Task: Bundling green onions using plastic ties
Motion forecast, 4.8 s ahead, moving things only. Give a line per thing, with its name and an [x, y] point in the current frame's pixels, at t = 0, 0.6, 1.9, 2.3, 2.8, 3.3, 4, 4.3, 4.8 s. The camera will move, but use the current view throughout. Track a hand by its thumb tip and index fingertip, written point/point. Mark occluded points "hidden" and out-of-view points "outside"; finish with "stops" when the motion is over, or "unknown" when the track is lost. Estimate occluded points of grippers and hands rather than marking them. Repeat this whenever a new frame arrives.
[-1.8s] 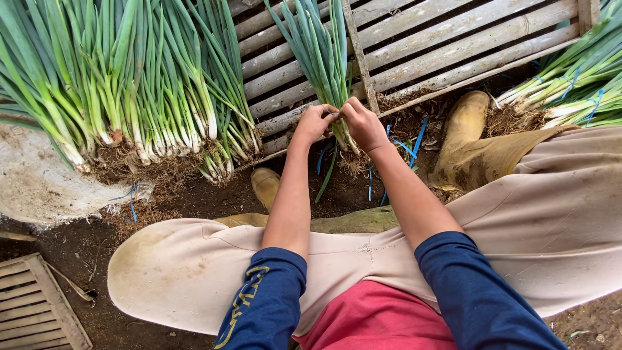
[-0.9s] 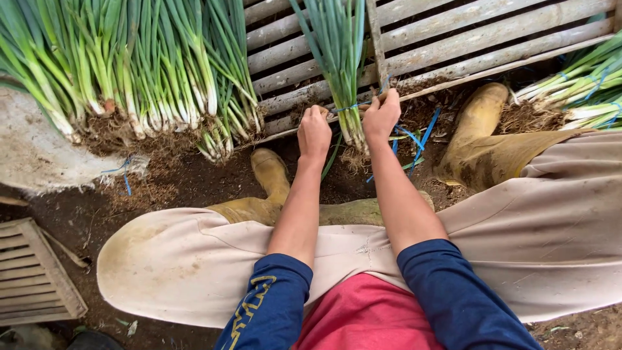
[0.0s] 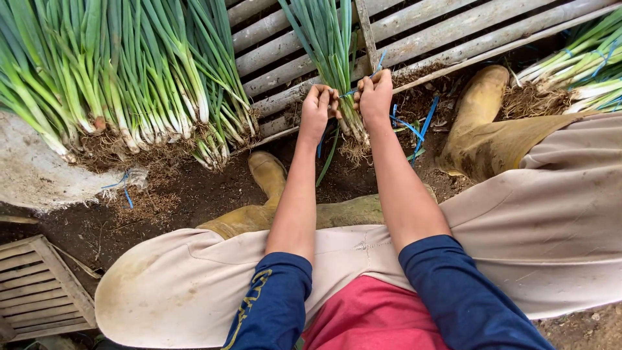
left hand: [327, 89]/[333, 93] [320, 98]/[325, 98] [317, 96]/[323, 95] [323, 92]/[332, 95] [323, 93]/[331, 96] [321, 94]/[330, 96] [322, 93]/[329, 96] [320, 95]/[327, 98] [333, 87]/[339, 89]
right hand: [368, 76]/[368, 77] [367, 76]/[367, 78] [372, 78]/[374, 79] [375, 78]/[377, 80] [381, 78]/[387, 77] [357, 99]/[357, 96] [344, 91]/[343, 90] stops

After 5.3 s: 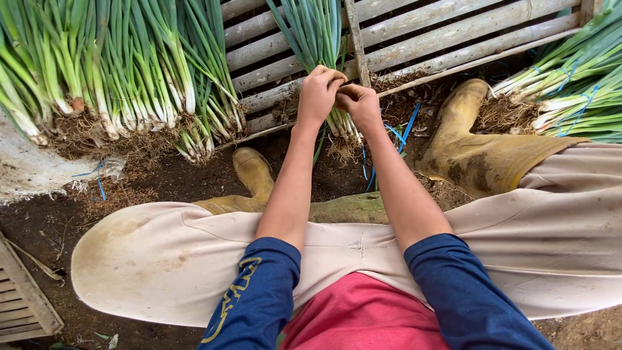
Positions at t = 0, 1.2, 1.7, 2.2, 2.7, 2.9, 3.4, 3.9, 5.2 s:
left hand: [341, 79]/[344, 78] [336, 96]/[336, 95] [332, 97]/[336, 94] [334, 90]/[336, 90] [333, 98]/[335, 99] [336, 91]/[335, 97] [328, 91]/[331, 95] [323, 99]/[323, 103] [330, 97]/[326, 106]
right hand: [335, 97]/[332, 89] [341, 95]/[340, 94] [333, 94]/[336, 96] [338, 96]/[336, 100] [336, 103]/[335, 106] [336, 101]/[335, 100] [344, 91]/[343, 95] [348, 94]/[349, 95] [349, 86]/[352, 85]

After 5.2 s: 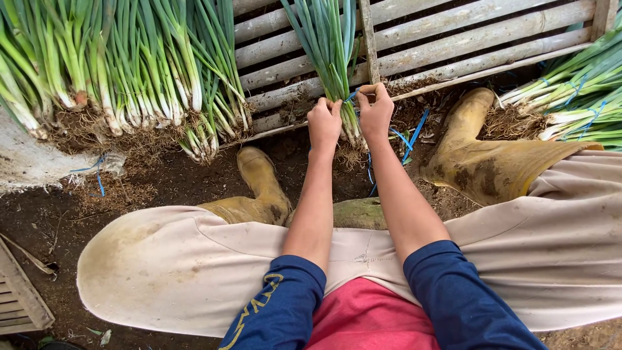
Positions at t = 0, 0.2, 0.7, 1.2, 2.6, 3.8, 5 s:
bunch of green onions: [332, 66] [332, 67] [333, 71] [334, 69] [346, 18] outside [599, 225]
blue plastic tie: [349, 98] [346, 98] [345, 100] [346, 99] [360, 81] hidden [572, 221]
left hand: [340, 101]/[334, 110] [339, 101]/[335, 108] [336, 100]/[334, 105] [336, 98]/[332, 105] [381, 34]/[354, 39] outside [553, 195]/[541, 203]
right hand: [359, 91]/[362, 90] [357, 92]/[359, 91] [359, 88]/[361, 90] [358, 88]/[362, 88] [350, 106]/[376, 54] outside [545, 210]/[557, 217]

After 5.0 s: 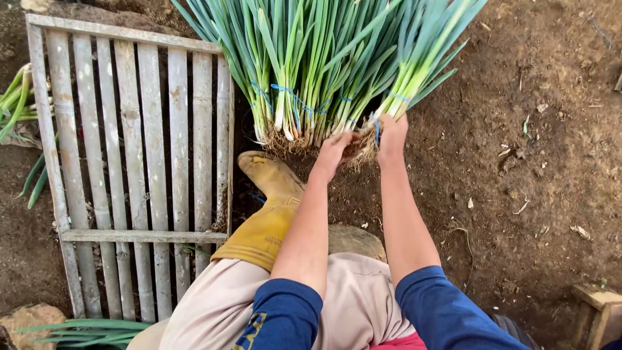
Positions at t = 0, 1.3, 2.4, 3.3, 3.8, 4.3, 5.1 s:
bunch of green onions: [416, 70] [393, 84] stops
blue plastic tie: [399, 97] [373, 111] stops
left hand: [352, 131]/[361, 135] [336, 154]/[336, 150] [349, 157]/[353, 138] [353, 160]/[358, 135] [352, 159]/[359, 135] [352, 156]/[357, 132] [346, 164]/[357, 138]
right hand: [377, 121]/[394, 104] [350, 164]/[360, 158] [357, 137]/[359, 140] [359, 142]/[365, 133] [364, 135]/[365, 134] [361, 144]/[362, 143] [362, 141]/[361, 139]

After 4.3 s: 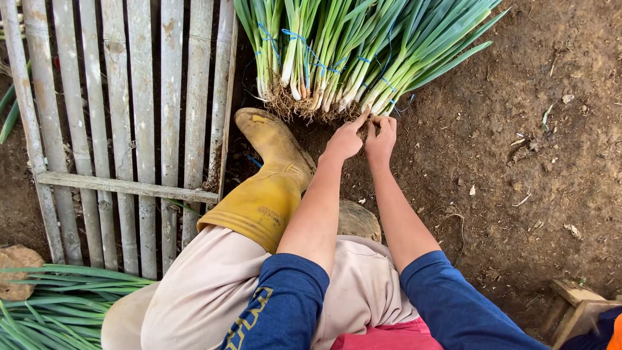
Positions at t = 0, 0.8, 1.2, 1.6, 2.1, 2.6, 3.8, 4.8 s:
left hand: [360, 135]/[369, 109] [352, 143]/[367, 115] [350, 145]/[365, 116] [350, 147]/[363, 116] [332, 113]/[339, 122] [340, 109]/[344, 131] [338, 111]/[343, 127] [340, 113]/[340, 127]
right hand: [370, 123]/[371, 122] [371, 119]/[371, 116] [368, 122]/[370, 116] [369, 123]/[370, 118] [342, 109]/[344, 106] [346, 113]/[343, 112] [342, 107]/[342, 105] [342, 117]/[342, 121]

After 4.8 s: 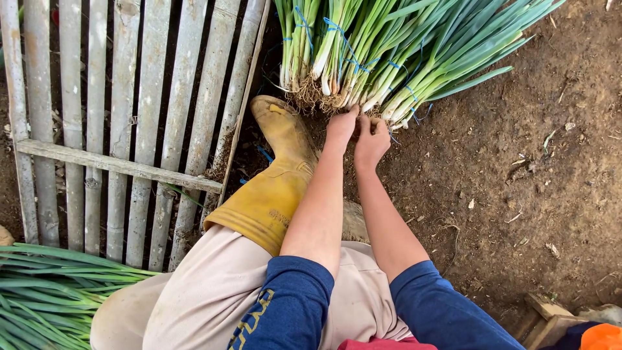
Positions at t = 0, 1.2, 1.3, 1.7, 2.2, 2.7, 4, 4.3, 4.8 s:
left hand: [365, 111]/[360, 126] [362, 107]/[360, 120] [360, 107]/[359, 120] [359, 109]/[358, 123] [363, 110]/[362, 128] [362, 112]/[361, 128] [359, 113]/[359, 128] [341, 118]/[342, 120] [314, 108]/[318, 110]
right hand: [366, 115]/[364, 119] [376, 91]/[382, 87] [374, 91]/[379, 91] [373, 99]/[370, 100] [365, 107]/[361, 110] [372, 115]/[367, 116] [364, 105]/[362, 113] [333, 89]/[335, 88] [327, 86]/[327, 86]

